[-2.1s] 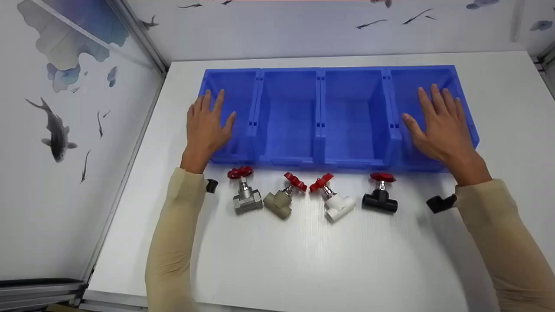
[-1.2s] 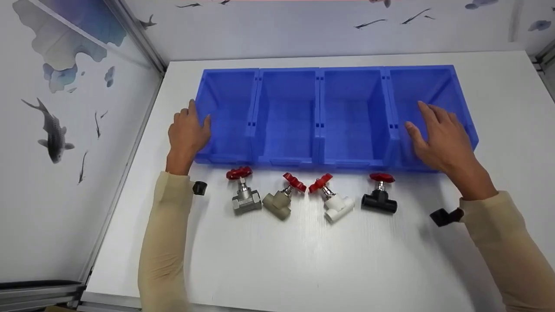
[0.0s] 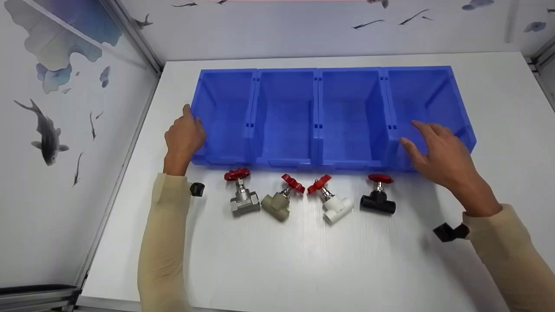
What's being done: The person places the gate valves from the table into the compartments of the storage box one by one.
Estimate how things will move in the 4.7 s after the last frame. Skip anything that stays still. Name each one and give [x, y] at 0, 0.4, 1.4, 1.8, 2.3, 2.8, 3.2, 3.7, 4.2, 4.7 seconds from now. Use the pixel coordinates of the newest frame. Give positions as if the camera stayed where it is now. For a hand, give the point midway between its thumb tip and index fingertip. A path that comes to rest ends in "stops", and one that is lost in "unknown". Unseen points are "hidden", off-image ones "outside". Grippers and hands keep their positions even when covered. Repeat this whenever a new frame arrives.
right hand: [409, 133] [411, 143] [395, 184] [387, 192] [383, 190] [382, 188] [385, 189] [378, 190] [376, 191] [374, 193]

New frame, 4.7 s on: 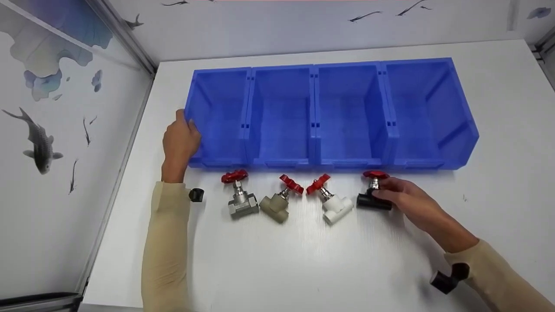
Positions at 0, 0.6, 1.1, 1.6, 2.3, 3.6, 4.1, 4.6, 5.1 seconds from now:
black gate valve with red handwheel: [375, 192] [374, 192] [373, 193] [372, 194] [372, 193] [386, 178] [395, 169] [407, 160] [417, 152]
right hand: [375, 192] [374, 193] [372, 192] [372, 192] [373, 191] [385, 171] [396, 163] [407, 156] [416, 147]

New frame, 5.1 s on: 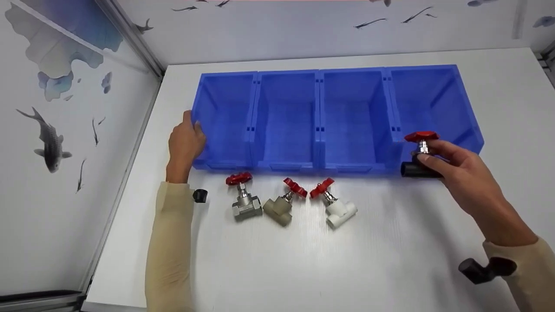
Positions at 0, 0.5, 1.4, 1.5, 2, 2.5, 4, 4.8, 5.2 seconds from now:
black gate valve with red handwheel: [421, 157] [422, 154] [427, 148] [427, 147] [427, 146] [429, 143] [420, 132] stops
right hand: [420, 152] [421, 151] [425, 144] [426, 143] [425, 140] [425, 138] [417, 124] stops

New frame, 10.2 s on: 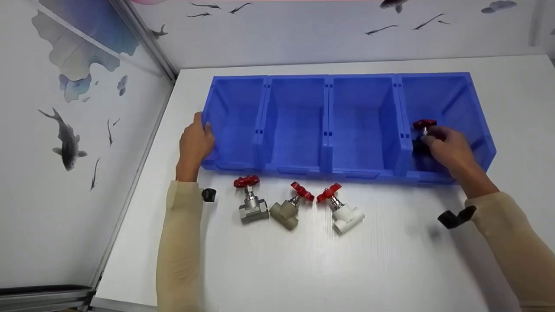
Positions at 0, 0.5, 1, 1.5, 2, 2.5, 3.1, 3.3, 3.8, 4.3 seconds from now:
right hand: [427, 131] [429, 132] [427, 135] [428, 138] [434, 142] [425, 155] [403, 174] [393, 181] [378, 187] [368, 188]

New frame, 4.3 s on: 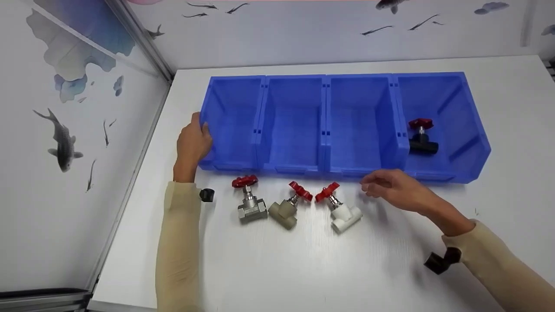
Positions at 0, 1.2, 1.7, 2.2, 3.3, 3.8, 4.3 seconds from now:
right hand: [366, 187] [354, 191] [350, 197] [348, 200] [339, 205] [337, 209] [336, 209]

